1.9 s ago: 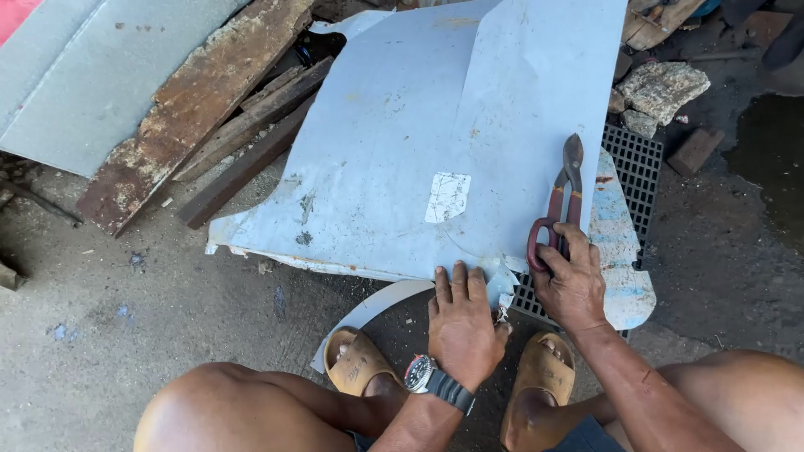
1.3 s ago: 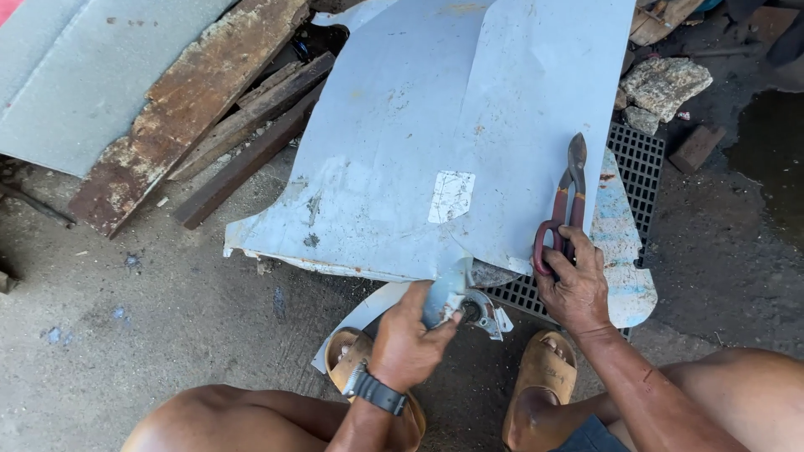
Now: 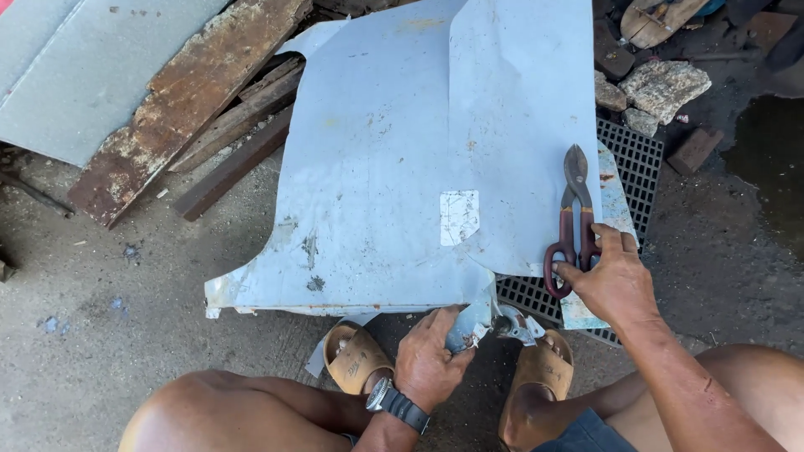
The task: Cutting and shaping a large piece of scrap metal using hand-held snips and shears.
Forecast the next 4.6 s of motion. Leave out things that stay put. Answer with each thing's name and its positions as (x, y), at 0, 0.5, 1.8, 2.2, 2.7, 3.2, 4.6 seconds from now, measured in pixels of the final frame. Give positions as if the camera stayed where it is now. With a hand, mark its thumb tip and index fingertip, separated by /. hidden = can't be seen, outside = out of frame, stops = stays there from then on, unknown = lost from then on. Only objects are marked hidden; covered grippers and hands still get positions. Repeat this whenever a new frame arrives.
red-handled tin snips: (577, 216) (598, 240) (529, 311) stops
left hand: (470, 349)/(461, 301) (472, 355)/(469, 304) (459, 359)/(465, 303) (461, 357)/(463, 290) (459, 357)/(461, 291) (456, 356)/(460, 292) (454, 359)/(443, 290)
right hand: (558, 268)/(596, 224) (608, 267)/(600, 242) (566, 349)/(534, 328) (550, 352)/(528, 317) (549, 348)/(532, 311) (554, 352)/(541, 333) (583, 346)/(551, 326)

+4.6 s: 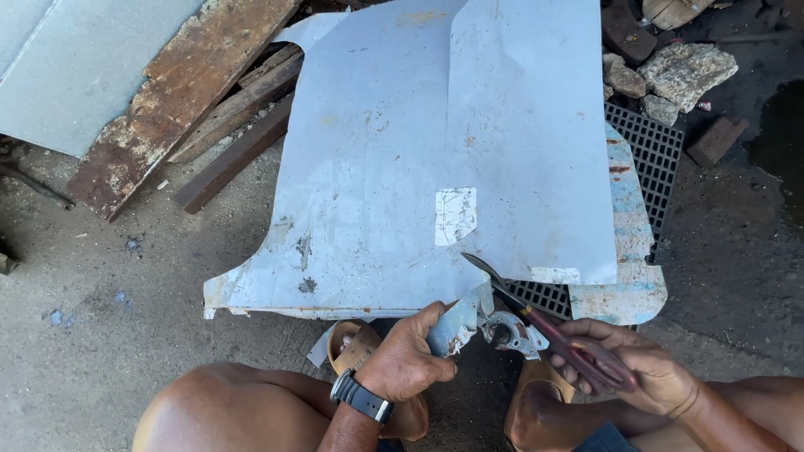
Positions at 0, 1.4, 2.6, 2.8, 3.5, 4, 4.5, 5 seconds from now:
left hand: (462, 364)/(451, 290) (462, 367)/(443, 293) (460, 357)/(465, 301) (472, 361)/(466, 298) (464, 359)/(469, 308) (463, 355)/(466, 282) (471, 362)/(478, 291) (469, 363)/(477, 289)
right hand: (598, 351)/(564, 328) (586, 334)/(551, 329) (578, 341)/(558, 338) (584, 339)/(564, 333) (608, 324)/(574, 320) (587, 342)/(575, 324) (570, 341)/(556, 302) (562, 352)/(546, 325)

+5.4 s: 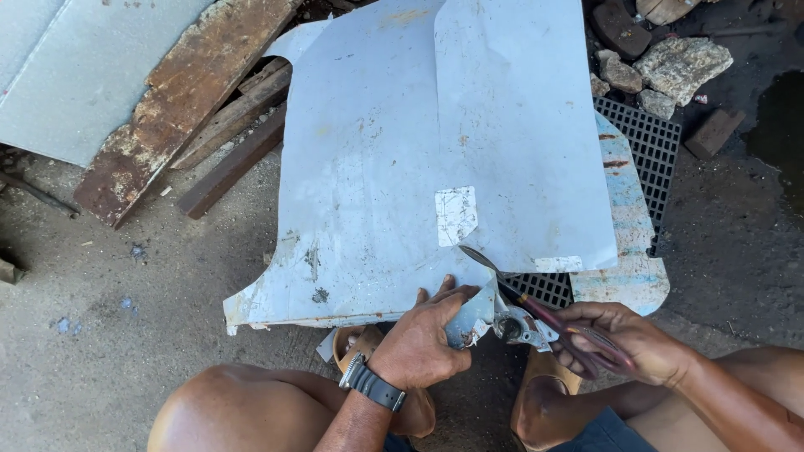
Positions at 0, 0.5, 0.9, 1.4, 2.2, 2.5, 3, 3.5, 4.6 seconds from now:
left hand: (474, 353)/(480, 285) (478, 354)/(484, 290) (471, 358)/(473, 286) (475, 360)/(490, 288) (470, 355)/(471, 278) (465, 356)/(473, 275) (465, 357)/(472, 277) (469, 357)/(479, 287) (513, 313)/(468, 276)
right hand: (574, 336)/(551, 321) (569, 334)/(546, 307) (570, 332)/(553, 316) (588, 317)/(567, 304) (569, 338)/(532, 317) (573, 326)/(547, 306) (552, 340)/(529, 306) (543, 351)/(524, 320) (560, 342)/(537, 309)

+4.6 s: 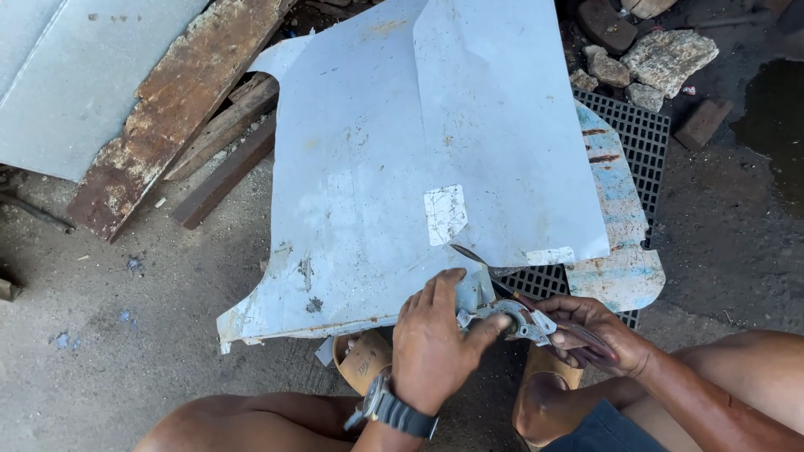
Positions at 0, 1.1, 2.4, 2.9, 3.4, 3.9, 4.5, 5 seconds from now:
large pale blue metal sheet: (413, 161) (415, 161) (415, 162) (411, 162) (453, 147) (451, 160) (444, 160) (445, 156)
red-handled tin snips: (525, 303) hidden (562, 356) stops
left hand: (506, 313)/(461, 277) (497, 322)/(469, 275) (487, 321)/(463, 280) (471, 323)/(454, 283) (552, 340)/(535, 292) (509, 210)/(449, 165) (510, 213)/(442, 165) (516, 225)/(445, 165)
right hand: (556, 339)/(533, 307) (547, 351)/(569, 364) (570, 231)/(589, 208) (556, 185)/(597, 170) (661, 144)/(677, 137) (620, 168)/(631, 170) (654, 154)/(670, 139) (649, 147)/(660, 143)

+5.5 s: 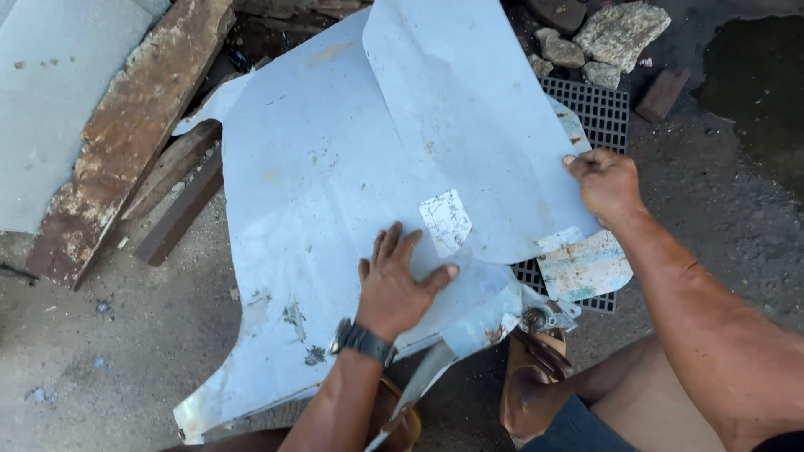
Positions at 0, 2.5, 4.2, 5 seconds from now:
large pale blue metal sheet: (396, 175) (391, 187) stops
red-handled tin snips: (539, 348) (637, 229) (583, 328) (572, 337)
left hand: (457, 270)/(422, 232) (465, 350)/(459, 306) (473, 368)/(465, 326) (466, 371)/(464, 319)
right hand: (564, 160)/(569, 160) (585, 328)/(571, 277) (662, 347)/(609, 376) (649, 362)/(600, 354)

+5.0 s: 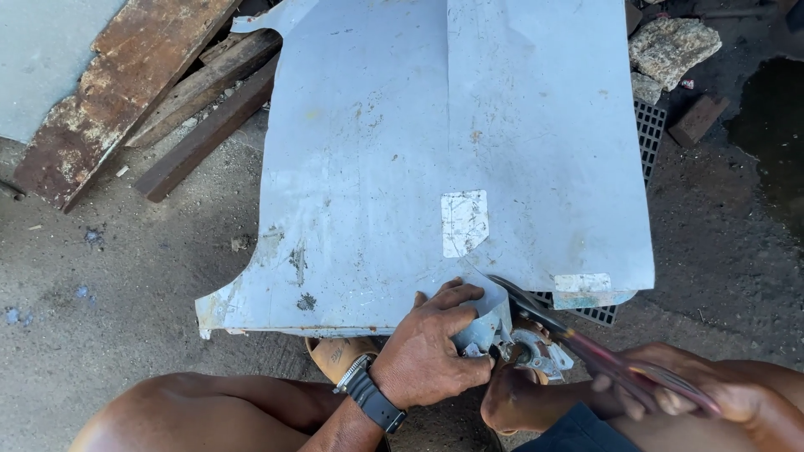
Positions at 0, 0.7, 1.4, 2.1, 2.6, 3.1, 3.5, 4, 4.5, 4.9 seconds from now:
red-handled tin snips: (578, 342) (545, 327) (543, 325) (535, 323) (533, 330) (529, 331) (535, 328) (518, 324) (512, 321) (508, 323)
left hand: (495, 361)/(494, 307) (498, 353)/(493, 318) (497, 353)/(489, 294) (497, 354)/(488, 289) (496, 358)/(488, 293) (494, 355)/(487, 295) (488, 356)/(483, 291) (496, 358)/(487, 298) (499, 354)/(484, 347) (489, 355)/(482, 302)
right hand: (674, 377)/(616, 363) (568, 371)/(556, 367) (565, 362)/(558, 346) (569, 374)/(546, 343) (543, 378)/(519, 338) (532, 378)/(513, 355) (559, 371)/(529, 345) (563, 372)/(548, 342) (553, 359)/(536, 326) (550, 364)/(532, 323)

